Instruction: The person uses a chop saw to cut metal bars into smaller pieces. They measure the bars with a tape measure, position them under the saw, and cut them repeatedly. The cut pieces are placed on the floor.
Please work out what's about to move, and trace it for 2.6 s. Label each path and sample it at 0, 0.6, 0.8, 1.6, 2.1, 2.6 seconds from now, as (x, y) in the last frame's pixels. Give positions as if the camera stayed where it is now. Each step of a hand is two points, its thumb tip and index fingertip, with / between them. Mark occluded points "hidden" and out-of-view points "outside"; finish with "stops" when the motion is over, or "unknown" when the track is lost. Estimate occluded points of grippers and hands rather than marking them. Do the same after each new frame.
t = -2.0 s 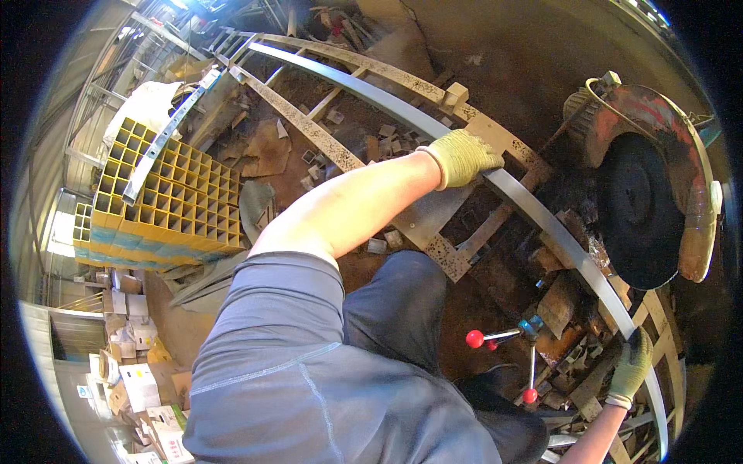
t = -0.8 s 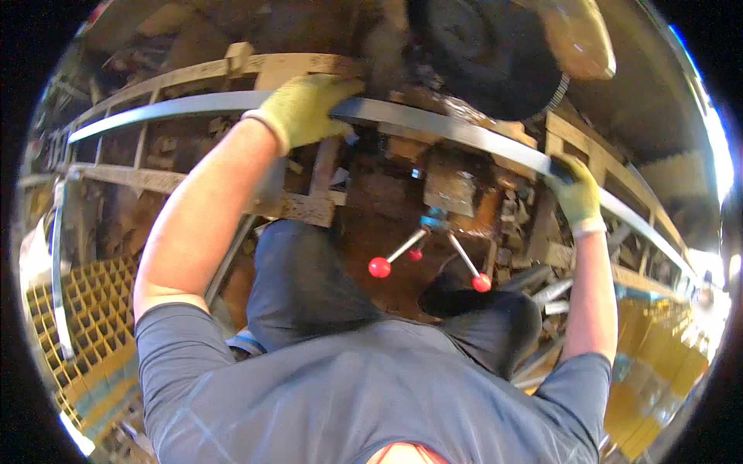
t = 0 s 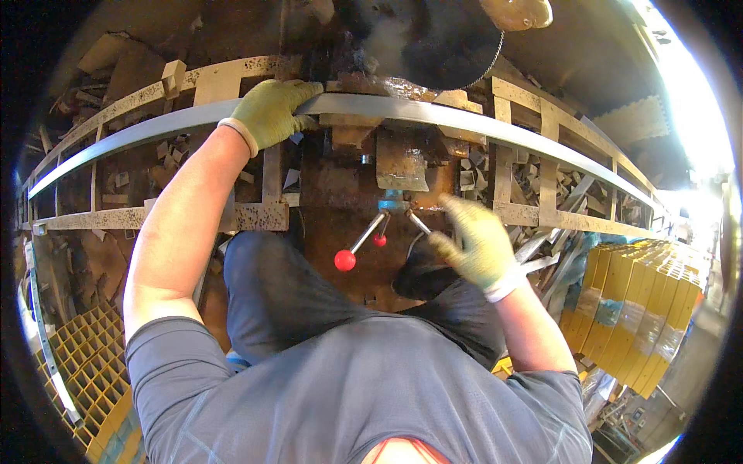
long silver square metal bar: (418, 111) (439, 113) (440, 113) (450, 110) stops
three-spoke vise handle with red knobs: (392, 209) (388, 205) (387, 204) (392, 203) (381, 199) (375, 194)
left hand: (306, 117)/(317, 85) (306, 116)/(317, 82) (307, 115)/(317, 82) (303, 127)/(304, 92) (363, 216)/(362, 223) (354, 220)/(357, 224)
right hand: (439, 232)/(444, 201) (385, 226)/(390, 216) (406, 231)/(415, 218) (424, 232)/(419, 227) (418, 228)/(412, 227) (415, 226)/(408, 220)

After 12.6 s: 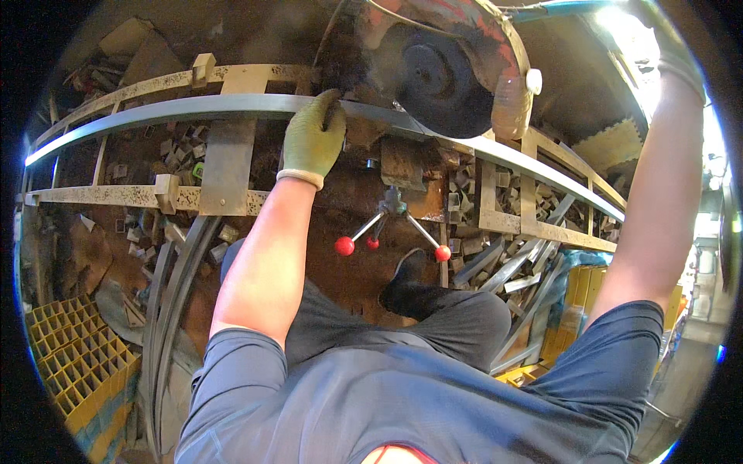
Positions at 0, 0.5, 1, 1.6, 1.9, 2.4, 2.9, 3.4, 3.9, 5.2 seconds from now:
shorter silver square metal bar: hidden (197, 99) (176, 105) (171, 136) (171, 136) (171, 136) (188, 113) (181, 114) (89, 186) (346, 248)
three-spoke vise handle with red knobs: (392, 208) (392, 208) (392, 208) (390, 205) (378, 203) (387, 199) (395, 212) stops
left hand: (340, 108)/(335, 92) (342, 113)/(338, 96) (341, 115)/(337, 100) (375, 227)/(361, 224) (359, 224)/(351, 218) (389, 246)/(389, 248) (274, 105)/(280, 115) (270, 97)/(270, 101) (224, 124)/(246, 123) unknown

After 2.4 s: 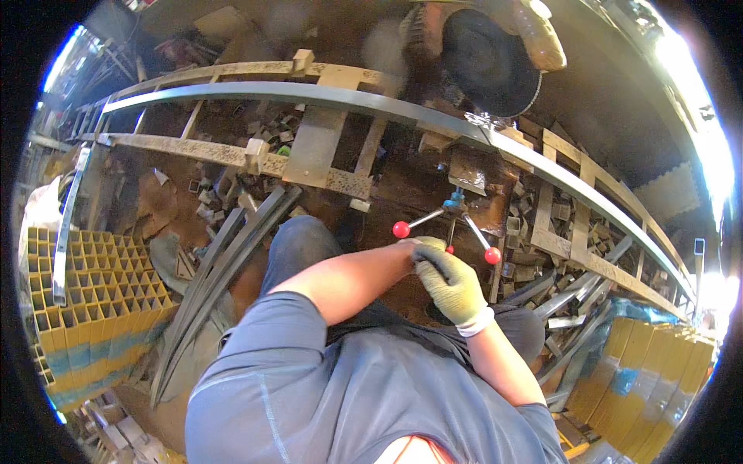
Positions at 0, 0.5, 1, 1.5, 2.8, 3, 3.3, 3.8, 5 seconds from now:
shorter silver square metal bar: (284, 92) (300, 87) (296, 84) (217, 108) (424, 159) (415, 146) (125, 281) (193, 424) (165, 351)
left hand: (448, 252)/(447, 256) (367, 103)/(371, 113) (365, 95)/(364, 99) (324, 107)/(341, 113) unknown
right hand: (421, 268)/(418, 252) (436, 261)/(434, 245) (424, 250)/(421, 232) (454, 172)/(461, 142) (465, 182)/(469, 141) (466, 184)/(469, 144) (472, 196)/(473, 151) (442, 131)/(426, 88) (257, 249)/(235, 233)

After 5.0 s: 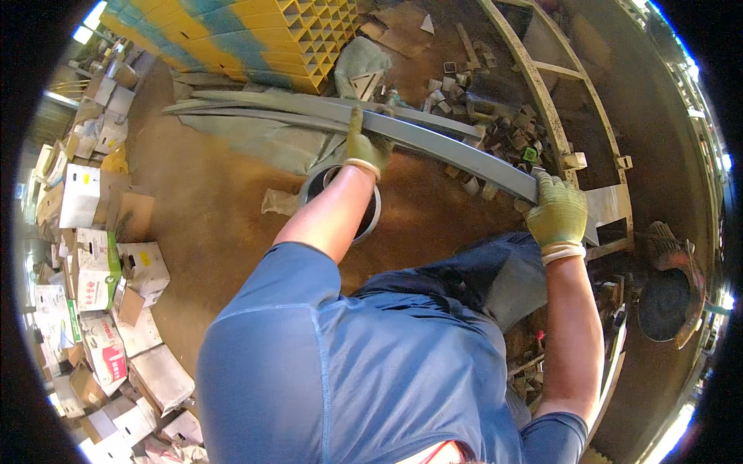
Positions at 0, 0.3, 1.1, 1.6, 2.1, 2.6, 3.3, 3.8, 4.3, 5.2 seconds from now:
long silver square metal bar: (608, 389) (608, 389) (608, 389) (608, 389) (608, 389) (608, 389) (608, 389) (610, 410) stops
shorter silver square metal bar: (377, 123) (375, 132) (366, 104) (369, 120) (390, 98) (417, 116) hidden hidden hidden hidden
left hand: (361, 110)/(376, 109) (435, 138)/(434, 141) (428, 116)/(423, 120) (391, 125)/(393, 131) (409, 95)/(409, 105) (434, 158)/(439, 161) (615, 318)/(629, 318) (602, 361)/(612, 356) (606, 375)/(611, 372) (599, 344)/(612, 350)
right hand: (531, 202)/(539, 178) (530, 211)/(533, 186) (515, 186)/(529, 164) (454, 180)/(461, 154) (545, 220)/(554, 203) (568, 280)/(576, 266) (595, 379)/(593, 370) (598, 380)/(598, 364) (596, 395)/(601, 385) (599, 369)/(590, 359)

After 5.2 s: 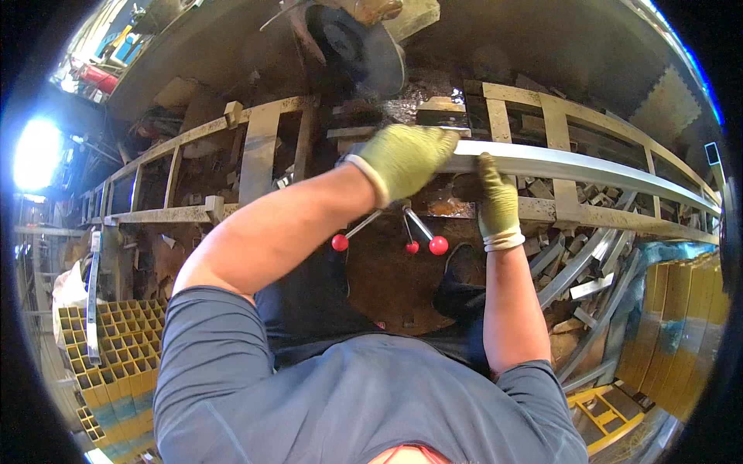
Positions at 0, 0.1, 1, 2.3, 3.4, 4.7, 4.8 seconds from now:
long silver square metal bar: (557, 164) (538, 158) (430, 106) (423, 111) (323, 118) (337, 121) (338, 123)
left hand: (428, 166)/(446, 135) (395, 166)/(413, 134) (231, 150)/(243, 125) (265, 148)/(274, 123) (195, 150)/(197, 136) (240, 153)/(250, 133) (237, 155)/(248, 133)
right hand: (480, 156)/(471, 162) (453, 165)/(456, 166) (490, 143)/(499, 125) (495, 140)/(501, 126) (501, 142)/(502, 126) (489, 145)/(488, 127) (489, 145)/(488, 128)

